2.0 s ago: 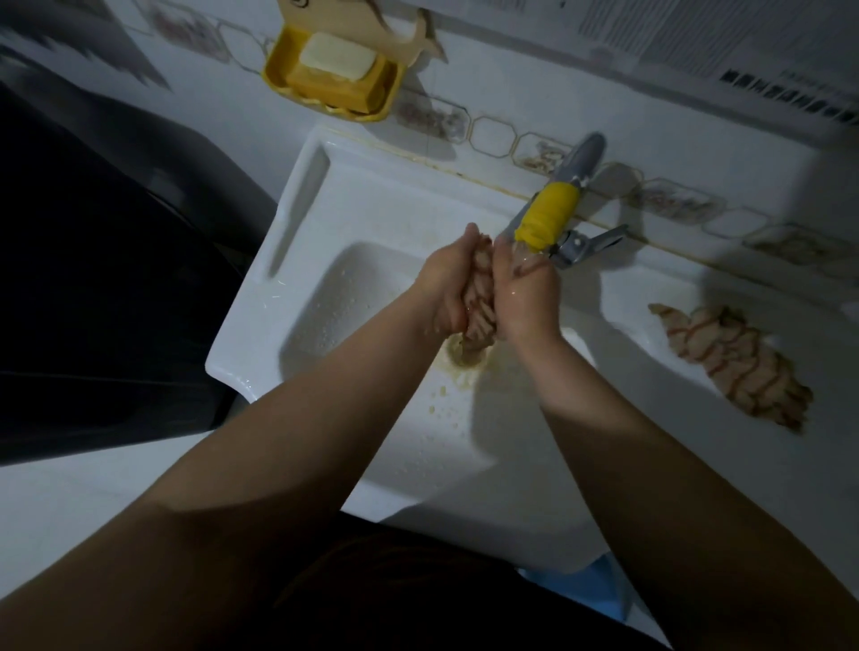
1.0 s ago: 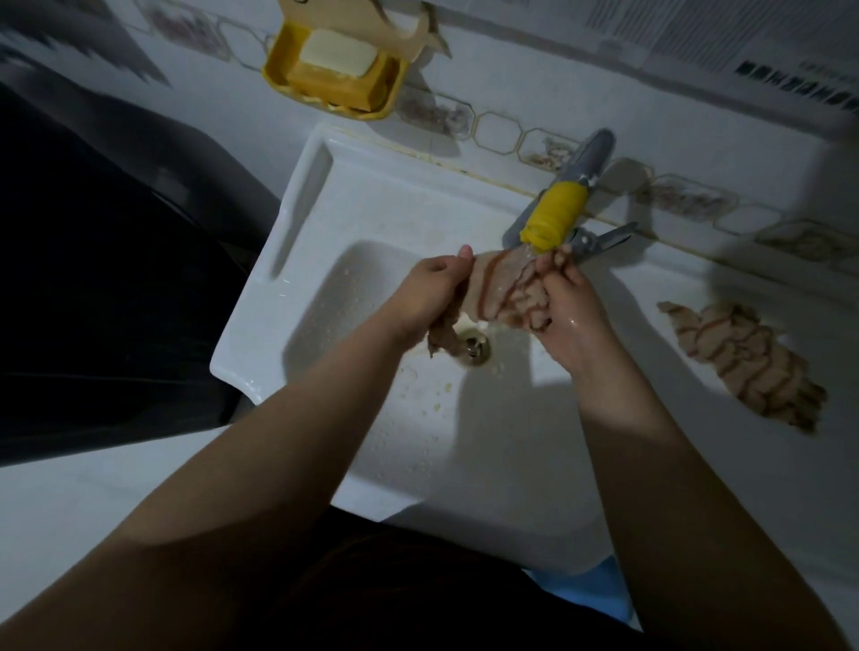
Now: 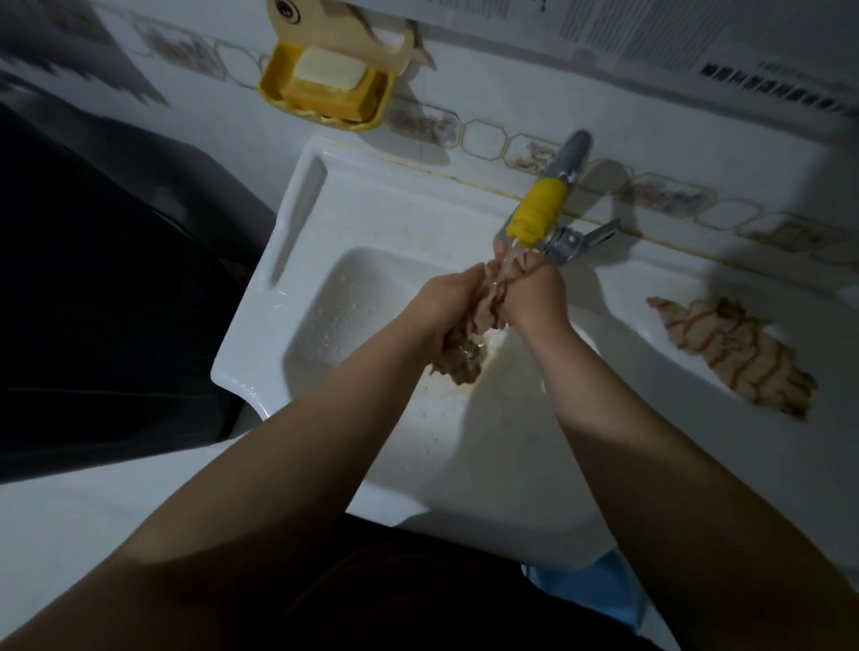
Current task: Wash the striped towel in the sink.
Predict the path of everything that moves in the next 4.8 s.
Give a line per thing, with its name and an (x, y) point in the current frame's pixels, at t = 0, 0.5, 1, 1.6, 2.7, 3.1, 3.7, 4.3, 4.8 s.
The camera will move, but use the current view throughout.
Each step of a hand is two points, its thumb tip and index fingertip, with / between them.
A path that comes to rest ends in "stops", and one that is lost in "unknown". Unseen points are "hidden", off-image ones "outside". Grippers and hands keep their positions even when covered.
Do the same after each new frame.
beige towel with orange stripes: (481, 317) (459, 327) (470, 343) (450, 328) (475, 337) (460, 345) (469, 320) (481, 299) (453, 307)
left hand: (479, 266)/(490, 300) (449, 276)/(475, 291) (476, 302)/(477, 347) (431, 272)/(453, 279) (477, 296)/(477, 319) (444, 276)/(469, 308) (472, 266)/(466, 297) (465, 245)/(436, 241) (446, 233)/(464, 272)
right hand: (504, 249)/(496, 266) (454, 341)/(452, 349) (517, 285)/(491, 298) (479, 312)/(470, 314) (505, 255)/(497, 274) (462, 276)/(468, 315) (504, 254)/(493, 266) (491, 273)/(481, 276) (486, 249)/(486, 285)

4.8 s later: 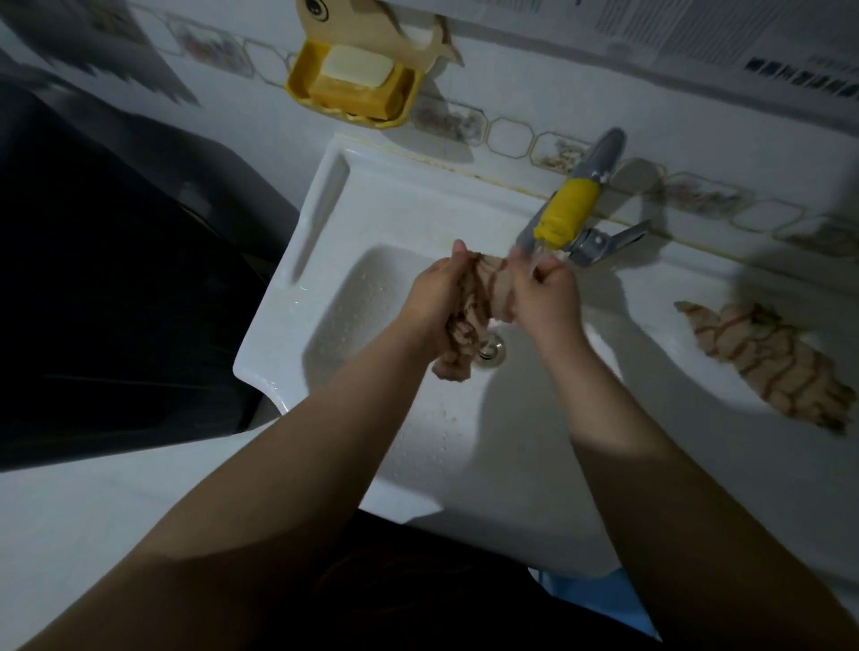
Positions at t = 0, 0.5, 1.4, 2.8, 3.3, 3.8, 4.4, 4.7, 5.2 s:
beige towel with orange stripes: (474, 307) (504, 343) (498, 306) (476, 327) (497, 342) (510, 301) (524, 313) (528, 372) (539, 336)
left hand: (470, 233)/(486, 272) (508, 272)/(513, 304) (487, 327)/(481, 314) (406, 289)/(416, 300) (516, 261)/(543, 292) (485, 260)/(490, 294) (445, 310)/(443, 292) (527, 377)/(535, 345) (478, 382)/(448, 393)
right hand: (509, 250)/(509, 286) (519, 250)/(505, 277) (543, 241)/(532, 260) (514, 322)/(524, 352) (479, 247)/(489, 263) (561, 231)/(550, 252) (553, 281)/(572, 310) (508, 330)/(501, 333) (645, 267)/(652, 299)

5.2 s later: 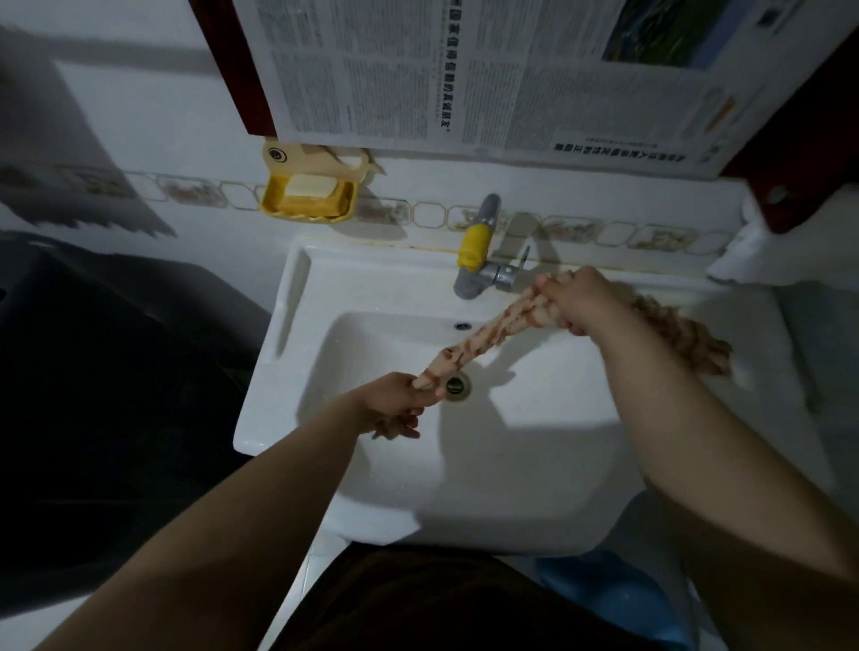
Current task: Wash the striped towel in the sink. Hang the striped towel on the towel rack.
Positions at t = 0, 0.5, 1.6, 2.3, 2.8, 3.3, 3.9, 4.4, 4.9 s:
beige towel with orange stripes: (483, 341) (428, 376) (440, 360) (436, 323) (445, 406) (453, 364) (460, 338) (465, 333) (434, 332)
left hand: (448, 391)/(427, 408) (396, 302)/(429, 333) (433, 333)/(450, 308) (445, 372)/(427, 365) (480, 418)/(450, 421) (444, 375)/(440, 349) (469, 324)/(475, 304) (479, 347)/(460, 305) (415, 335)/(418, 284)
right hand: (537, 274)/(549, 295) (450, 386)/(437, 371) (425, 376)/(433, 370) (472, 372)/(438, 326) (466, 359)/(445, 348) (460, 364)/(466, 362) (422, 361)/(467, 361) (423, 350)/(471, 352) (442, 306)/(426, 328)

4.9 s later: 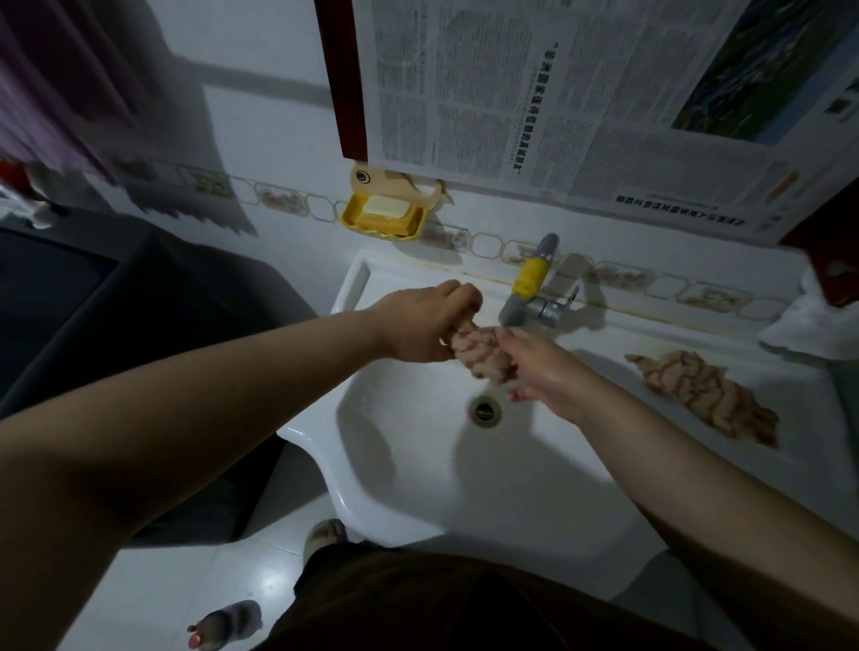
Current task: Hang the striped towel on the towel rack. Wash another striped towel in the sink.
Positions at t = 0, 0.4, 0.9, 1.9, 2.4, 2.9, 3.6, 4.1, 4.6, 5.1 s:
beige towel with orange stripes: (481, 350) (406, 310) (288, 247) (229, 246) (138, 76) (106, 6) (161, 71) (159, 52) (130, 35) (130, 35)
left hand: (463, 350)/(472, 304) (363, 322)/(375, 266) (201, 209)/(209, 189) (77, 131)/(99, 130) outside outside outside outside (69, 26)/(87, 11) (478, 259)/(479, 245)
right hand: (492, 327)/(474, 345) (404, 305)/(395, 305) (185, 100)/(180, 122) (184, 184)/(186, 186) outside outside outside outside (151, 52)/outside (507, 279)/(512, 262)

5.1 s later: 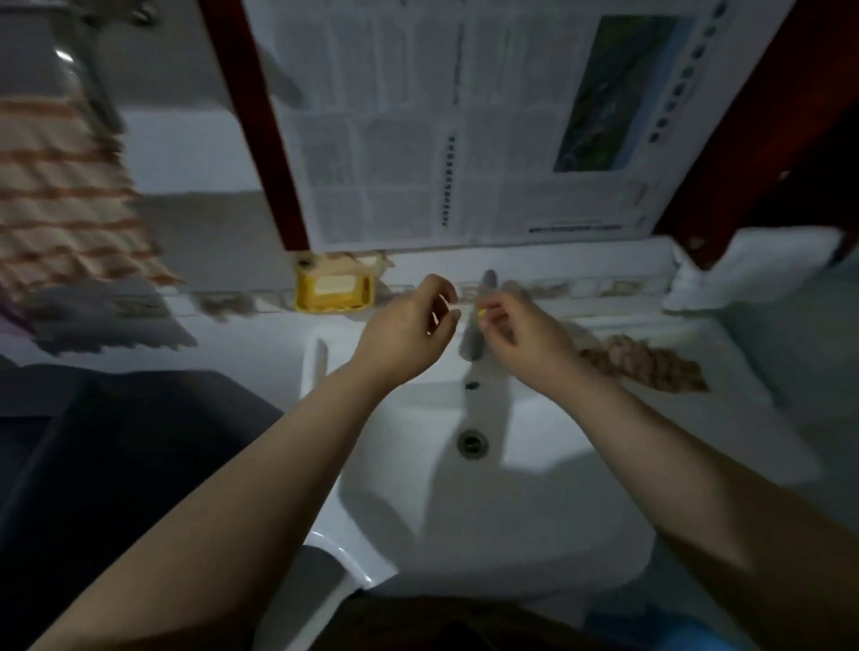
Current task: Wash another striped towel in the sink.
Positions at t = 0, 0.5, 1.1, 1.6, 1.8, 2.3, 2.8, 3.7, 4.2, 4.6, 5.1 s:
beige towel with orange stripes: (644, 365) (658, 359) (587, 355) (489, 406) (493, 388) (502, 372) (503, 361) (499, 363) (468, 385) (474, 378) (477, 389)
left hand: (455, 308)/(452, 297) (516, 386)/(510, 384) (503, 397)/(496, 390) (482, 379)/(476, 381) (466, 366)/(473, 367) (471, 342)/(488, 341) (472, 339)/(487, 337) (464, 343)/(478, 336) (393, 363)/(396, 363) (394, 378)/(412, 391) (432, 377)/(452, 382)
right hand: (480, 318)/(478, 303) (607, 379)/(608, 361) (537, 368)/(538, 375) (490, 373)/(488, 384) (517, 329)/(523, 332) (513, 309)/(512, 327) (514, 310)/(511, 326) (512, 317)/(502, 341) (491, 400)/(488, 406) (488, 349)/(489, 363) (451, 356)/(457, 379)

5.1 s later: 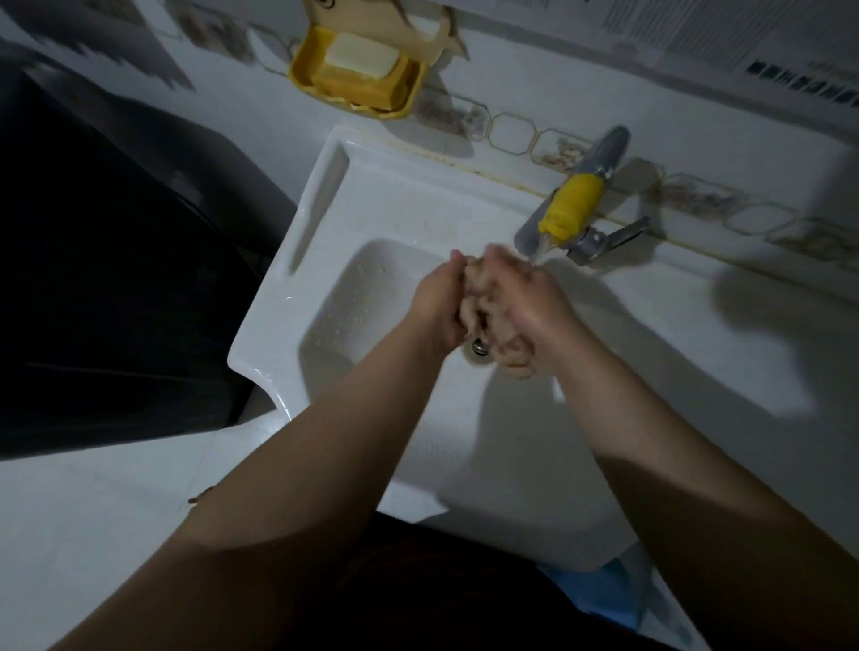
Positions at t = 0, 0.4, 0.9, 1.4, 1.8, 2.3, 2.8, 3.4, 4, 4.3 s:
beige towel with orange stripes: (491, 315) (498, 323) (503, 299) (479, 277) (483, 327) (497, 308) (488, 288) (474, 301) (475, 340) (491, 309)
left hand: (453, 260)/(475, 279) (496, 254)/(517, 272) (488, 265)/(488, 300) (447, 220)/(473, 254) (474, 238)/(490, 253) (515, 261)/(520, 306) (458, 303)/(477, 276) (456, 274)/(471, 267) (485, 257)/(472, 262) (490, 229)/(492, 276)
right hand: (483, 248)/(478, 282) (504, 233)/(491, 266) (497, 256)/(485, 264) (498, 243)/(500, 272) (495, 227)/(483, 257) (528, 240)/(511, 251) (524, 245)/(518, 273) (496, 252)/(498, 286) (489, 245)/(477, 283) (500, 242)/(498, 243)

